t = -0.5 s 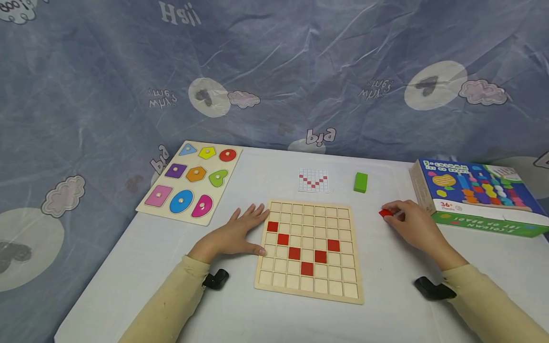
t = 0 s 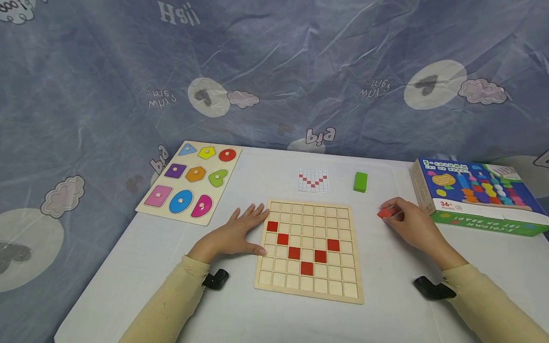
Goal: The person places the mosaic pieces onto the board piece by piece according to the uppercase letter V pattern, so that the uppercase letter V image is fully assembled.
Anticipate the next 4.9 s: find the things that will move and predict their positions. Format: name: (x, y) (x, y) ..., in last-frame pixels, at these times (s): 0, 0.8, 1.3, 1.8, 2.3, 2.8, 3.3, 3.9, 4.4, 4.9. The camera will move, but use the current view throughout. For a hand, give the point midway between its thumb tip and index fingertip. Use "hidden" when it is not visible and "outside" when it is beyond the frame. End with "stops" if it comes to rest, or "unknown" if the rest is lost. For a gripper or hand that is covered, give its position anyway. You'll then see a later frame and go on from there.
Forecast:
red square mosaic tile: (384, 213) (384, 216) (379, 218) (372, 222) (363, 229) (354, 233) (348, 234) stops
right hand: (390, 214) (391, 214) (388, 218) (381, 221) (371, 228) (364, 233) (357, 234) (355, 236) stops

